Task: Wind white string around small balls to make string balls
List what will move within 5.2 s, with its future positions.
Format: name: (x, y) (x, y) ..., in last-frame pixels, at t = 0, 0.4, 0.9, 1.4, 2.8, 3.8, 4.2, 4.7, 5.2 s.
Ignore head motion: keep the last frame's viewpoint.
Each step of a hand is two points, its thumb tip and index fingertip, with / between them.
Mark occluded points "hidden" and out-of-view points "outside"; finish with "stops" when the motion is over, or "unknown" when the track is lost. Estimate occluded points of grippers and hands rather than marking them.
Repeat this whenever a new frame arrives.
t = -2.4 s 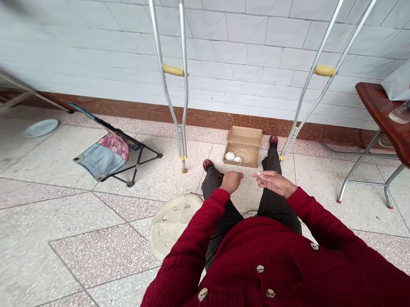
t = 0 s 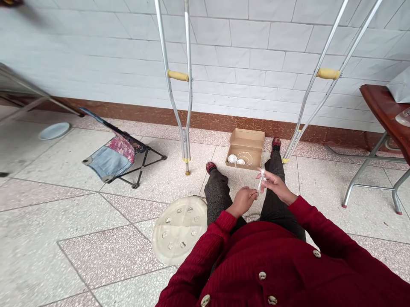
small white string ball being wound: (263, 173) (257, 199) (260, 184) (264, 176) (261, 190) (263, 181) (262, 177) (263, 185) (261, 184)
left hand: (258, 193)/(257, 200) (253, 187)/(254, 193) (257, 198)/(257, 204) (260, 196)/(259, 205) (257, 186)/(257, 195) (259, 180)/(260, 189) (260, 192)/(258, 201) (259, 181)/(258, 190) unknown
right hand: (262, 182)/(259, 169) (263, 216)/(253, 200) (262, 201)/(255, 181) (266, 196)/(260, 173) (269, 211)/(256, 192) (267, 200)/(258, 181) (264, 198)/(258, 176) (268, 202)/(259, 188) (266, 199)/(255, 183)

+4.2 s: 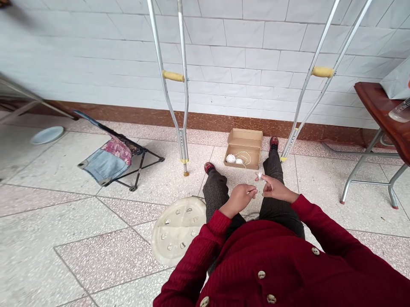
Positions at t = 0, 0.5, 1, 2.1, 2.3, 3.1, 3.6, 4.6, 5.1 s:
left hand: (258, 190)/(256, 199) (257, 179)/(256, 188) unknown
right hand: (262, 196)/(255, 174) (265, 199)/(257, 186) (264, 197)/(253, 181) (262, 181)/(260, 177) (259, 179)/(259, 177) (256, 182)/(253, 176) (259, 182)/(257, 182) (260, 185)/(260, 185) (263, 175)/(264, 176)

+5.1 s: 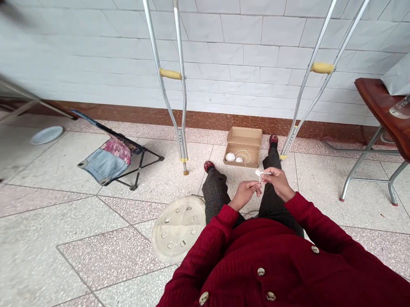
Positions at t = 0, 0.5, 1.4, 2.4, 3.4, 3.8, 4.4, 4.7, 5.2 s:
small white string ball being wound: (259, 172) (259, 189) (261, 173) (253, 204) (259, 175) (256, 184) (254, 186) (258, 179) (257, 190)
left hand: (262, 184)/(261, 194) (257, 184)/(258, 191) (263, 197)/(260, 208) (252, 185)/(252, 194) (258, 194)/(255, 204) (253, 183)/(253, 193) (251, 178)/(253, 183) (255, 185)/(256, 195) (255, 184)/(255, 189)
right hand: (261, 174)/(263, 175) (262, 192)/(263, 190) (263, 177)/(266, 177) (258, 204)/(260, 200) (261, 179)/(264, 179) (260, 187)/(261, 185) (257, 189)/(259, 186) (260, 181)/(261, 180) (259, 192)/(260, 189)

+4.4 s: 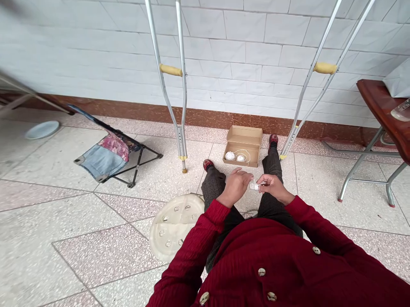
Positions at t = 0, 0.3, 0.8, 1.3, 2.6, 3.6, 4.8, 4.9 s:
small white string ball being wound: (254, 186) (258, 178) (257, 189) (257, 183) (256, 182) (256, 189) (256, 178) (258, 176)
left hand: (251, 178)/(253, 183) (256, 185)/(256, 195) (256, 183)/(255, 189) (260, 192)/(259, 202) (257, 189)/(258, 195) (253, 184)/(254, 192) (254, 188)/(253, 197) (255, 190)/(253, 198)
right hand: (257, 188)/(259, 186) (260, 181)/(262, 180) (259, 192)/(260, 189) (259, 184)/(257, 180) (258, 184)/(260, 182) (258, 193)/(258, 191) (258, 181)/(257, 177) (260, 179)/(259, 176)

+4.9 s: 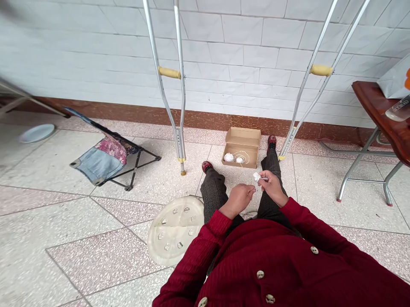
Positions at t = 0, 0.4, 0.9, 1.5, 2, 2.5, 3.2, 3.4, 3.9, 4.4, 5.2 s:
small white string ball being wound: (257, 177) (256, 191) (263, 170) (262, 179) (255, 200) (257, 189) (259, 174) (255, 190) (256, 181) stops
left hand: (254, 190)/(253, 199) (254, 187)/(255, 192) (258, 194)/(256, 203) (258, 192)/(257, 202) (253, 188)/(252, 197) (253, 192)/(251, 200) (257, 195)/(253, 204) (254, 183)/(254, 189) (253, 185)/(252, 195) (250, 185)/(248, 195) (252, 188)/(250, 199)
right hand: (259, 180)/(258, 177) (255, 192)/(256, 189) (262, 176)/(266, 174) (262, 183)/(265, 180) (256, 205)/(258, 200) (259, 191)/(261, 187) (260, 180)/(263, 176) (257, 192)/(259, 187) (257, 186)/(255, 176) (259, 185)/(257, 177) (259, 183)/(257, 176)

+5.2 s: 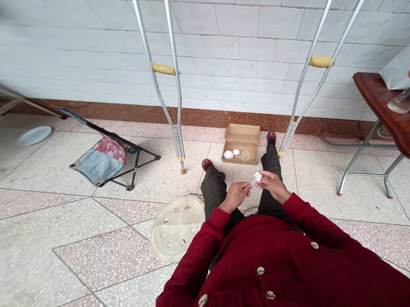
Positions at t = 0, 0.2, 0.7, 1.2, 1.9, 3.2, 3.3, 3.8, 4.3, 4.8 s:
small white string ball being wound: (258, 177) (259, 176) (257, 179) (256, 182) (255, 189) (256, 178) (257, 175) (256, 195) (252, 187) (259, 174)
left hand: (252, 186)/(250, 196) (252, 187)/(250, 197) (252, 190)/(250, 199) (253, 190)/(254, 194) (254, 184)/(254, 189) (258, 196)/(257, 205) (260, 199)/(258, 208) (251, 190)/(254, 197) (253, 195)/(253, 202) (255, 194)/(253, 204)
right hand: (259, 180)/(256, 173) (260, 179)/(257, 172) (260, 181)/(260, 176) (258, 185)/(257, 181) (256, 193)/(256, 184) (258, 180)/(257, 175) (257, 178)/(258, 173) (258, 197)/(256, 191) (253, 189)/(257, 185) (260, 175)/(261, 173)

